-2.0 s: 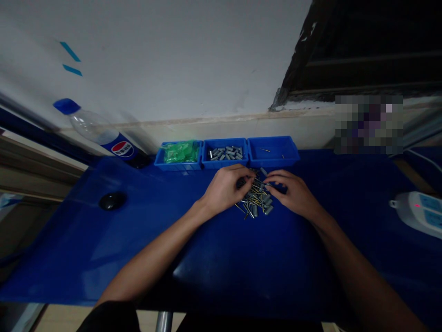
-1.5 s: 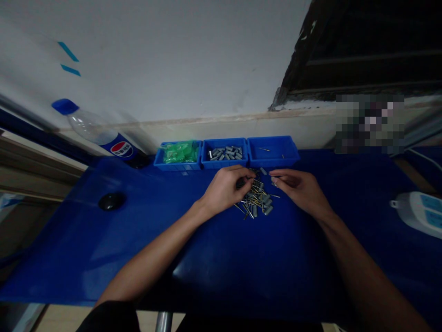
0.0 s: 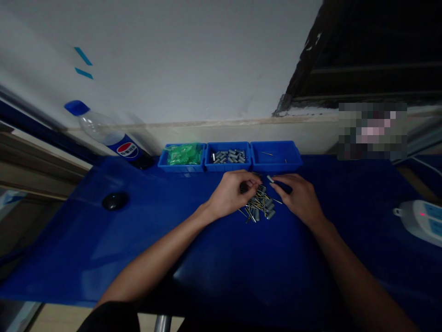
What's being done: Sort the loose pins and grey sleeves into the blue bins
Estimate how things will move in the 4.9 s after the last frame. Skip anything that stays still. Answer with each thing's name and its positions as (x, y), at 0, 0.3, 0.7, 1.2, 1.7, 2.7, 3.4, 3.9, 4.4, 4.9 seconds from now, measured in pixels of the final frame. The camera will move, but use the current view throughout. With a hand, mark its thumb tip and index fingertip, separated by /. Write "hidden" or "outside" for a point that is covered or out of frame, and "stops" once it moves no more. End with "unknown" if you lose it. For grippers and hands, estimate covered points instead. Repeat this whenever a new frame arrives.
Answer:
grey sleeve: (270, 179) (271, 180) (265, 182) (233, 158) hidden hidden hidden hidden hidden hidden
grey sleeve: hidden hidden hidden hidden (268, 201) (268, 201) (271, 197) (268, 186) (260, 177) hidden
left hand: (256, 187)/(263, 186) (255, 187)/(263, 185) (262, 188)/(267, 180) (239, 164)/(242, 155) (251, 174)/(256, 172) (248, 172)/(250, 167) (253, 181)/(261, 180) (257, 184)/(263, 180) (259, 180)/(259, 175) (244, 169)/(247, 167)
right hand: (273, 183)/(268, 180) (273, 181)/(271, 176) (268, 182)/(269, 179) (266, 191)/(259, 191) (276, 186)/(272, 185) (273, 181)/(272, 178) (267, 201)/(269, 198) (271, 188)/(270, 183) (270, 189)/(267, 184) (271, 192)/(265, 189)

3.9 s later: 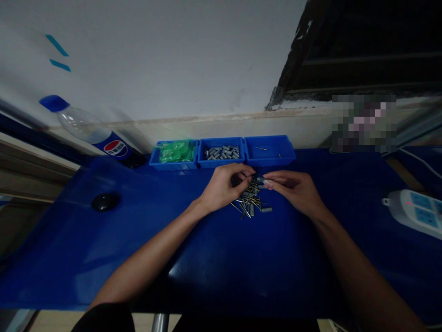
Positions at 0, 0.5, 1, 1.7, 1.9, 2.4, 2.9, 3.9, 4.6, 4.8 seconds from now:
grey sleeve: (261, 181) (253, 173) hidden hidden hidden hidden hidden hidden hidden hidden
grey sleeve: hidden hidden (262, 187) (261, 181) (250, 171) hidden hidden hidden hidden hidden
grey sleeve: (267, 209) (267, 209) (267, 209) (267, 209) (267, 209) (266, 194) (260, 178) hidden hidden hidden
grey sleeve: hidden hidden hidden hidden hidden hidden hidden (256, 194) (257, 183) (256, 184)
left hand: (251, 179)/(256, 175) (252, 175)/(253, 170) (237, 165)/(240, 163) (259, 186)/(264, 182) (250, 175)/(251, 169) (241, 167)/(244, 165) (256, 181)/(258, 176) (239, 164)/(238, 159) (253, 181)/(256, 174) (257, 190)/(259, 184)
right hand: (265, 183)/(264, 178) (263, 184)/(261, 179) (264, 187)/(259, 184) (262, 178)/(263, 177) (263, 182)/(265, 180) (265, 194)/(267, 194) (263, 182)/(265, 179) (262, 192)/(255, 186) (259, 182)/(262, 178) (255, 183)/(259, 179)

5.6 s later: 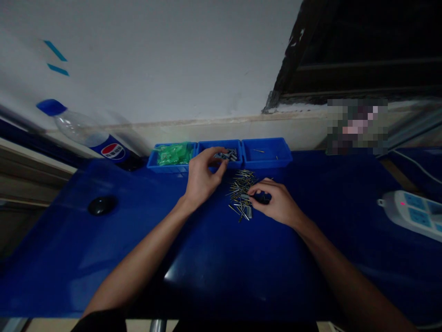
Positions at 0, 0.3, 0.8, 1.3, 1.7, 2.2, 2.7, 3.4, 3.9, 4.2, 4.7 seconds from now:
grey sleeve: (245, 196) (245, 195) (252, 187) (234, 171) hidden hidden hidden hidden hidden hidden hidden
grey sleeve: (249, 212) (249, 212) (249, 212) (249, 212) (249, 203) (251, 186) (250, 182) hidden hidden hidden hidden
left hand: (228, 161)/(229, 153) (239, 177)/(244, 178) (249, 189)/(253, 187) (240, 171)/(239, 168) (235, 165)/(236, 163) (246, 183)/(250, 180) (249, 182)/(248, 179) (240, 197)/(249, 193) (251, 172)/(252, 174) (250, 174)/(252, 175) (244, 179)/(249, 173)
right hand: (251, 196)/(249, 196) (248, 197)/(245, 194) (252, 188)/(252, 184) (248, 202)/(252, 197) (249, 209)/(247, 201) (255, 189)/(257, 189) (256, 187)/(258, 188) (264, 195)/(261, 194) (259, 176)/(261, 171) (261, 172)/(261, 168) (275, 168)/(269, 164)

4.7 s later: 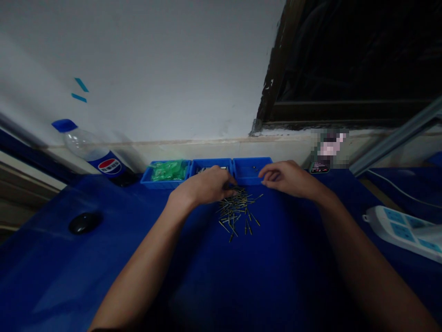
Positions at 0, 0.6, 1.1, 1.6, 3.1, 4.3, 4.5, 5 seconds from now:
left hand: (233, 194)/(239, 189) (238, 201)/(245, 195) (240, 191)/(245, 196) (236, 190)/(239, 194) (236, 192)/(242, 195) (236, 187)/(238, 181) (236, 188)/(239, 181) (238, 191)/(242, 184)
right hand: (262, 184)/(257, 181) (267, 204)/(266, 203) (254, 195)/(255, 193) (254, 189)/(253, 186) (251, 191)/(253, 189) (256, 209)/(252, 206) (257, 207)/(251, 208) (258, 196)/(255, 194)

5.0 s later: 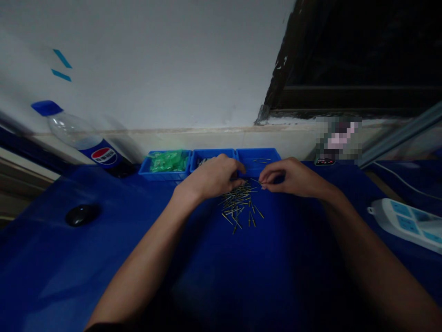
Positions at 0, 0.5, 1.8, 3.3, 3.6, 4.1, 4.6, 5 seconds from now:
thin metal pin: (256, 181) (256, 184) (254, 166) hidden hidden hidden hidden hidden
left hand: (243, 182)/(247, 174) (251, 185)/(254, 189) (232, 182)/(237, 183) (235, 179)/(241, 180) (233, 179)/(241, 178) (223, 183)/(228, 184) (227, 185)/(237, 182) (237, 176)/(244, 170)
right hand: (264, 188)/(261, 185) (262, 188)/(257, 187) (258, 172)/(255, 166) (249, 182)/(248, 178) (252, 176)/(251, 173) (263, 159)/(262, 158) (255, 171)/(253, 170) (253, 180)/(247, 173)

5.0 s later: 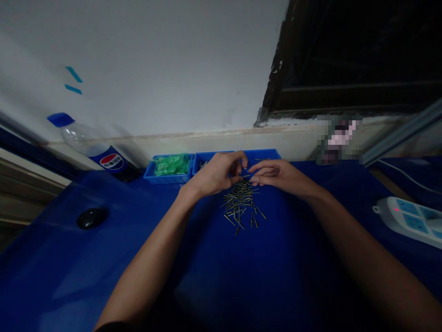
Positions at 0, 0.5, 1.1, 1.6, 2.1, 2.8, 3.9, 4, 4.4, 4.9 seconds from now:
thin metal pin: hidden hidden hidden hidden hidden hidden (246, 178) (246, 178) (260, 161) hidden
left hand: (238, 178)/(245, 171) (243, 179)/(245, 174) (238, 176)/(243, 173) (229, 184)/(234, 188) (229, 183)/(235, 188) (233, 181)/(242, 180) (236, 181)/(245, 178) (236, 181)/(245, 177) (223, 187)/(234, 186) (227, 185)/(233, 190)
right hand: (254, 181)/(248, 174) (253, 179)/(249, 175) (256, 172)/(254, 168) (261, 164)/(259, 162) (260, 166)/(258, 164) (253, 178)/(250, 175) (252, 181)/(249, 178) (252, 180)/(249, 177) (265, 162)/(264, 158) (258, 167)/(258, 166)

